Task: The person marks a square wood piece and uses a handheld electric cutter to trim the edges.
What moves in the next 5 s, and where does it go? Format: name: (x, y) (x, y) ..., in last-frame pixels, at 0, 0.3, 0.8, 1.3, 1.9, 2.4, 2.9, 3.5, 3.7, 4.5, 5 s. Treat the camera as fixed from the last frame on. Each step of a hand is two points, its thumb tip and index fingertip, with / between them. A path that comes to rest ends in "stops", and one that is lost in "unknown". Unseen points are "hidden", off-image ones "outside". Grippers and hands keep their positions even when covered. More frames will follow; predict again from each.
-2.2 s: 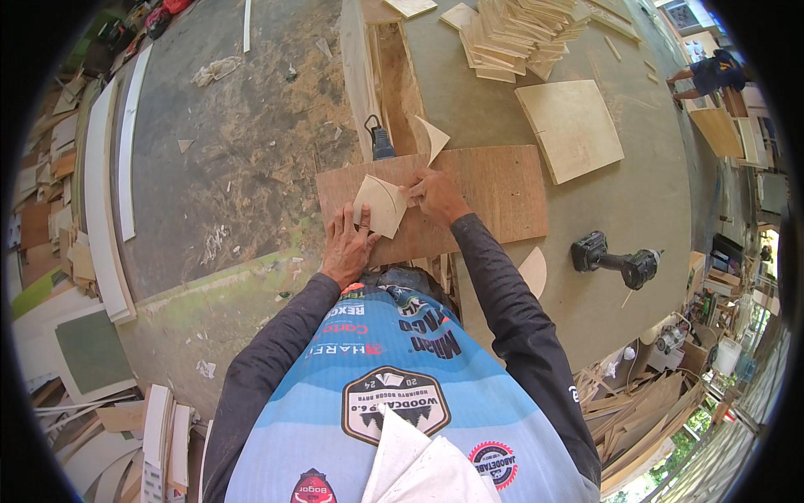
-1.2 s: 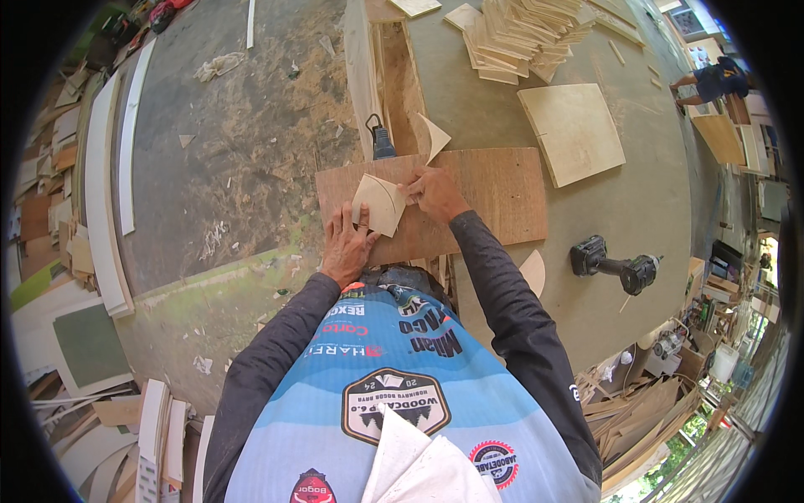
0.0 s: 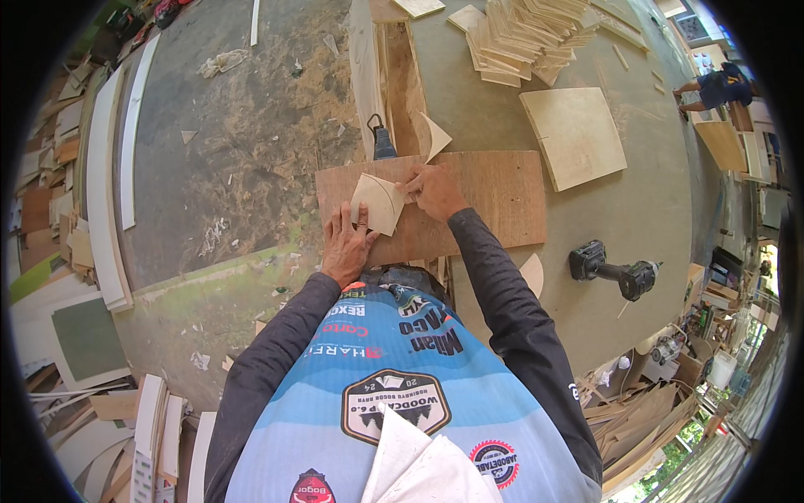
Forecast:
right hand: (407, 188)/(399, 189) (404, 187)/(399, 189) (408, 187)/(398, 185) (406, 195)/(397, 187) (402, 194)/(398, 180) (401, 195)/(397, 179) stops

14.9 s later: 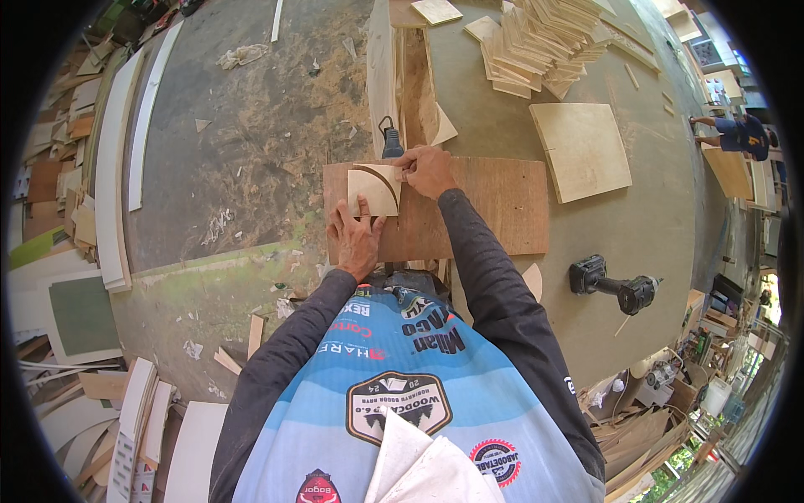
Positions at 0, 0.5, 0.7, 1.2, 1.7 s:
light plywood piece with a marked arc: (371, 194) (369, 192) (370, 191) (368, 187) (357, 178)
left hand: (381, 220)/(360, 197) (381, 219)/(360, 196) (381, 218)/(360, 196) (373, 214)/(358, 191) (357, 202)/(353, 178)
right hand: (396, 176)/(398, 166) (397, 176)/(398, 165) (397, 175)/(398, 165) (409, 169)/(411, 162) (403, 151)/(410, 141)

